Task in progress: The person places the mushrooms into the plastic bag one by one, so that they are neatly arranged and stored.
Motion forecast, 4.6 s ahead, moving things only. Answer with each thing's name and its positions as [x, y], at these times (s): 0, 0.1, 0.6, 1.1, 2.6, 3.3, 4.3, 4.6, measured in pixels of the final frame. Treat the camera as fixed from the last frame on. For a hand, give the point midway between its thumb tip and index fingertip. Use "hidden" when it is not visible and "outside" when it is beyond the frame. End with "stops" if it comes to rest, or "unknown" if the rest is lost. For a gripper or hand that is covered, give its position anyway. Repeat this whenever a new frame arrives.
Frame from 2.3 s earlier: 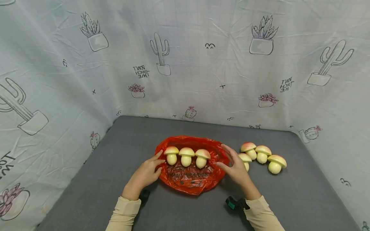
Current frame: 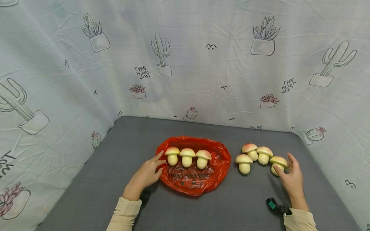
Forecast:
yellow toy mushroom with pink cap: [279, 165] [279, 165] [280, 165] [281, 165] [280, 163] [263, 158] [226, 158] [222, 157]
right hand: [282, 160] [283, 161] [284, 162] [284, 165] [285, 163] [266, 159] [227, 158] [222, 157]

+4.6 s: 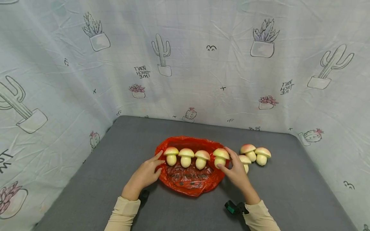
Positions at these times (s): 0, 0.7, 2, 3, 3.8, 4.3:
right hand: [220, 157] [216, 157] [217, 157] [240, 153] [266, 152] [262, 154]

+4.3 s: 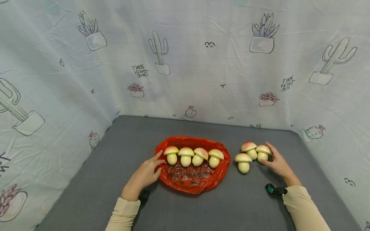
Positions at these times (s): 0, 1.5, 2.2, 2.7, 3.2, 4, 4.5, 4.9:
yellow toy mushroom with pink cap: [263, 153] [264, 153] [238, 155] [211, 158] [189, 167] [175, 172] stops
right hand: [263, 152] [264, 154] [240, 155] [210, 158] [187, 166] [172, 172] [171, 172] [179, 167]

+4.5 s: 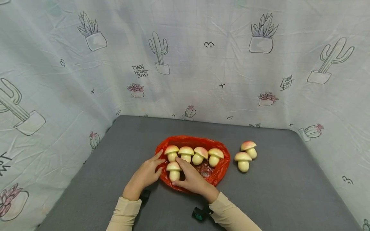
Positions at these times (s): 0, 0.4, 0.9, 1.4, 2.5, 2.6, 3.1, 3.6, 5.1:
yellow toy mushroom with pink cap: [243, 161] [243, 161] [243, 161] [243, 161] [243, 161] [242, 161] [244, 158] [237, 157] [190, 169]
right hand: [172, 171] [179, 166] [201, 158] [231, 155] [243, 162] [243, 162] [244, 159] [239, 160] [189, 170]

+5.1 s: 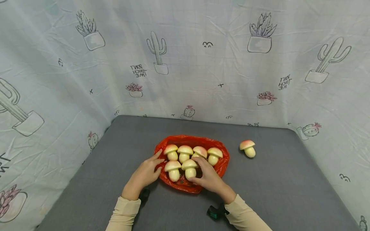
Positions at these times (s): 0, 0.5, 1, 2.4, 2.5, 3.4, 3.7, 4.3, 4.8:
yellow toy mushroom with pink cap: [248, 148] [248, 148] [248, 148] [248, 148] [247, 148] [247, 149] [243, 149] [227, 154] [212, 162]
right hand: [188, 170] [188, 171] [207, 161] [246, 147] [246, 148] [247, 149] [243, 149] [226, 155] [211, 162]

